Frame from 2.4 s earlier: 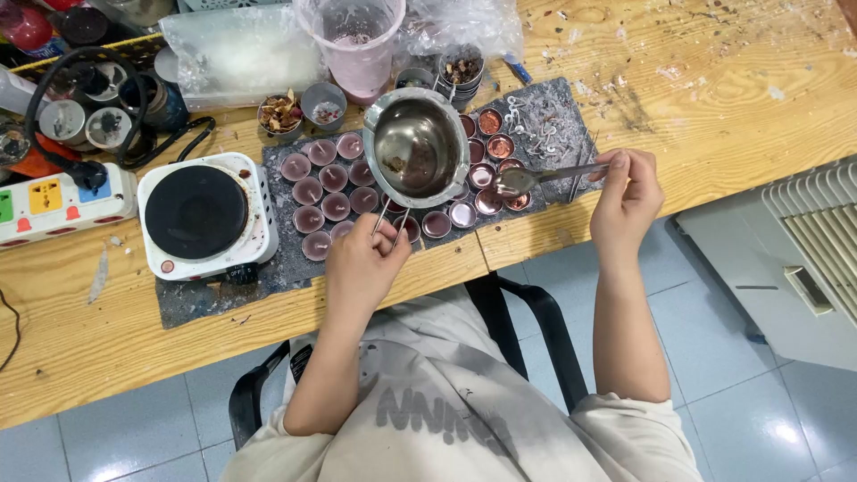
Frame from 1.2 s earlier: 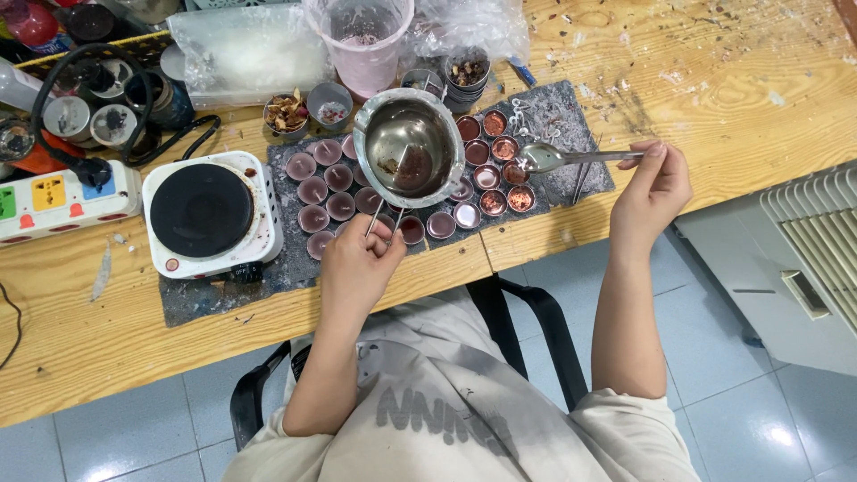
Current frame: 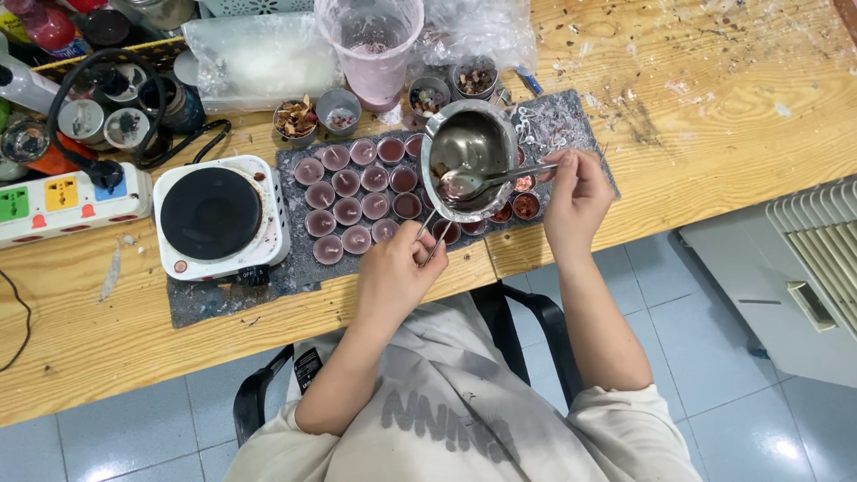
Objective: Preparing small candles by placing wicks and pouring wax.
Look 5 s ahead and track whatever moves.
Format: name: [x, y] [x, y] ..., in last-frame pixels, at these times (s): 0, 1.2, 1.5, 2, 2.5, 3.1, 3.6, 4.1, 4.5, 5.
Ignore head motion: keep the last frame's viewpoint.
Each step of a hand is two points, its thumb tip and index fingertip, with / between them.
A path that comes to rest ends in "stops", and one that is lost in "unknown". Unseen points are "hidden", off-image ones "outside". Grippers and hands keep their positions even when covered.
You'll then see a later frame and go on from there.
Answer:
steel melting pot with wire handle: [469, 159] [403, 150] [399, 149] [467, 160] [494, 171] [427, 159] [283, 183] [179, 221] [176, 202] [177, 207]
metal spoon: [493, 178] [556, 115] [552, 113] [507, 172] [529, 184] [592, 189] [416, 168] [223, 229] [221, 214] [220, 221]
left hand: [444, 246]/[427, 247] [396, 238]/[381, 244] [392, 238]/[378, 245] [442, 248]/[426, 248] [461, 254]/[445, 253] [415, 252]/[400, 258] [298, 288]/[287, 297] [199, 312]/[202, 322] [170, 290]/[196, 293] [155, 298]/[170, 283]
right hand: [566, 155]/[550, 159] [614, 113]/[599, 112] [601, 114]/[587, 117] [570, 162]/[557, 169] [614, 166]/[592, 172] [648, 195]/[631, 201] [517, 158]/[497, 159] [242, 225]/[231, 209] [249, 212]/[237, 184] [244, 228]/[232, 203]

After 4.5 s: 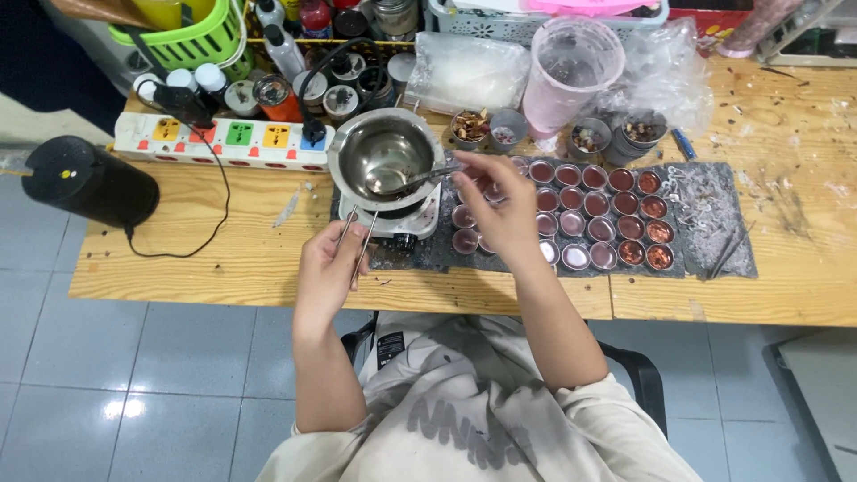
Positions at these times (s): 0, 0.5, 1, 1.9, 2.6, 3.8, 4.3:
left hand: [360, 227]/[371, 236] [352, 228]/[359, 221] [331, 224]/[310, 219] [717, 284]/[708, 238] [723, 260]/[702, 219] [724, 257]/[699, 220] [736, 259]/[706, 222]
right hand: [456, 180]/[457, 155] [444, 192]/[446, 169] [548, 212]/[553, 192] [737, 202]/[745, 187] [725, 203]/[727, 199] [723, 202]/[724, 197] [733, 196]/[737, 190]

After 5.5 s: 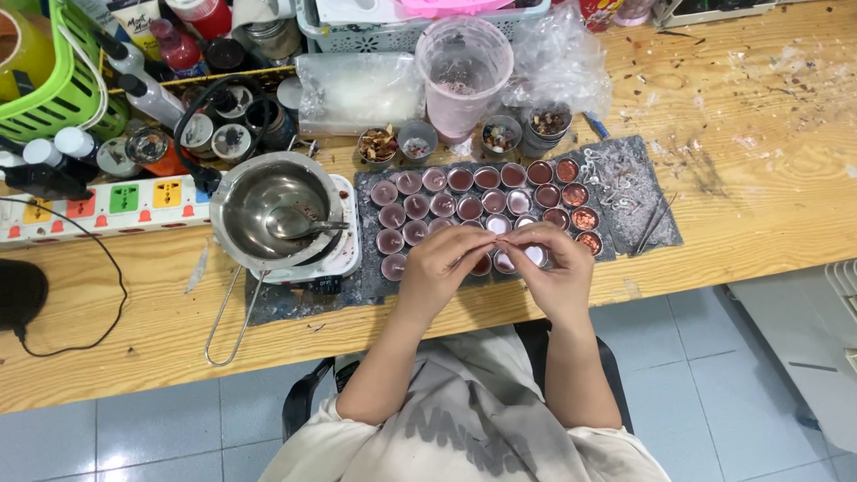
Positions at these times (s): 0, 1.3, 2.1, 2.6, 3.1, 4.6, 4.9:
small candle wick: [498, 238] [495, 220] stops
left hand: [488, 252]/[492, 234] [481, 242]/[484, 223] [489, 239]/[488, 219] [575, 249]/[575, 219] [649, 259]/[632, 220] [653, 252]/[626, 224] [599, 175]/[591, 160]
right hand: [505, 249]/[513, 239] [511, 231]/[510, 223] [509, 229]/[509, 220] [655, 182]/[661, 169] [634, 189]/[626, 174] [593, 169]/[602, 156] [604, 162]/[598, 149]

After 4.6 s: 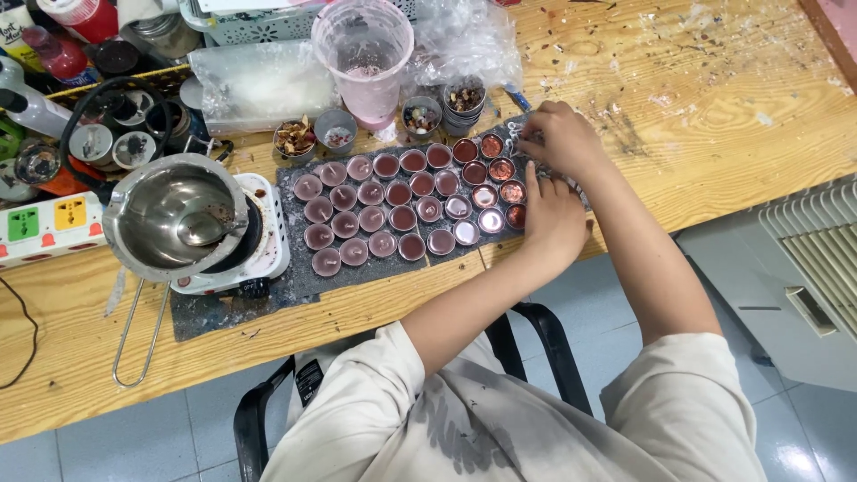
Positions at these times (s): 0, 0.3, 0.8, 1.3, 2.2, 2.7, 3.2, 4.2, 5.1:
small candle wick: hidden hidden [525, 115] [542, 126] [422, 229] [417, 230] [428, 233] [450, 231] [467, 232]
left hand: [586, 225]/[559, 200] [526, 154]/[519, 140] [521, 134]/[511, 138] [529, 147]/[539, 120] [394, 247]/[389, 232] [395, 242]/[385, 231] [405, 245]/[399, 226] [429, 246]/[422, 208] [446, 248]/[446, 224]
right hand: [522, 148]/[529, 135] [536, 140]/[529, 127] [537, 135]/[525, 122] [541, 137]/[541, 135] [410, 237]/[407, 221] [402, 238]/[400, 228] [415, 241]/[413, 228] [444, 240]/[440, 227] [471, 245]/[467, 231]

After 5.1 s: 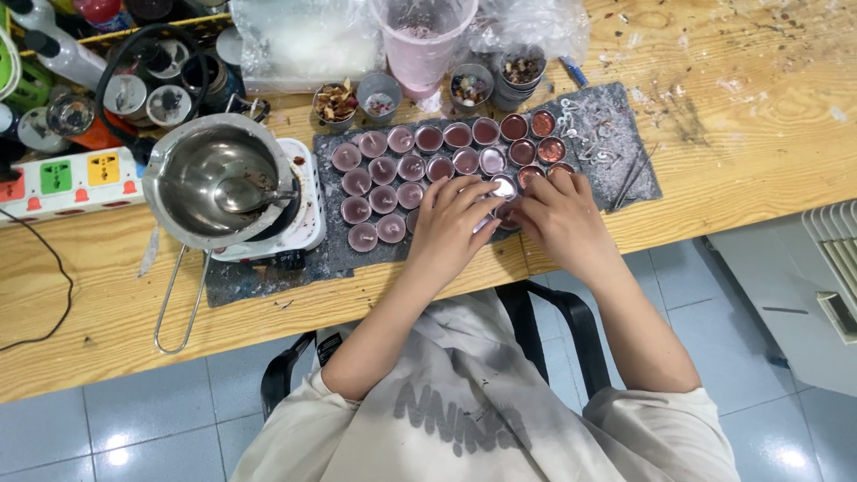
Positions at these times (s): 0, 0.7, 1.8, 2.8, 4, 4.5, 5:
small candle wick: hidden hidden [518, 176] [449, 227] [447, 198] stops
small candle wick: hidden hidden hidden hidden [401, 218] [402, 212] [432, 217]
left hand: [495, 225]/[499, 199] [623, 223]/[608, 192] [531, 192]/[525, 156] [441, 230]/[403, 238] [407, 219]/[410, 224] [391, 208]/[413, 220] [421, 210]/[453, 201]
right hand: [522, 223]/[520, 209] [606, 147]/[598, 139] [528, 195]/[532, 182] [455, 238]/[451, 225] [456, 203]/[463, 195] [449, 205]/[460, 199] [436, 229]/[436, 215]

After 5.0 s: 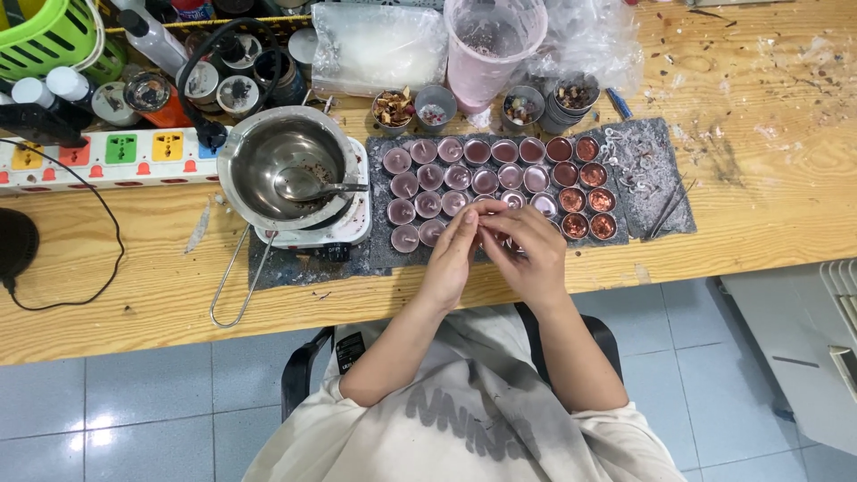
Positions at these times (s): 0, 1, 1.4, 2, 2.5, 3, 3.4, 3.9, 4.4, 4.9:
small candle wick: [478, 218] [501, 221] [503, 227] [499, 226] [488, 230] stops
left hand: [469, 210]/[500, 206] [492, 228]/[494, 210] [492, 233]/[498, 218] [497, 233]/[504, 209] [474, 234]/[480, 212] [475, 232]/[482, 212] [572, 232]/[572, 205] [651, 223]/[634, 182] [657, 216]/[633, 168] [641, 190]/[631, 154]
right hand: [482, 230]/[486, 216] [509, 224]/[513, 214] [515, 230]/[516, 223] [508, 232]/[512, 221] [498, 241]/[494, 230] [513, 234]/[509, 218] [687, 158]/[690, 145] [651, 156]/[652, 153] [656, 152]/[657, 146] [636, 150]/[642, 141]

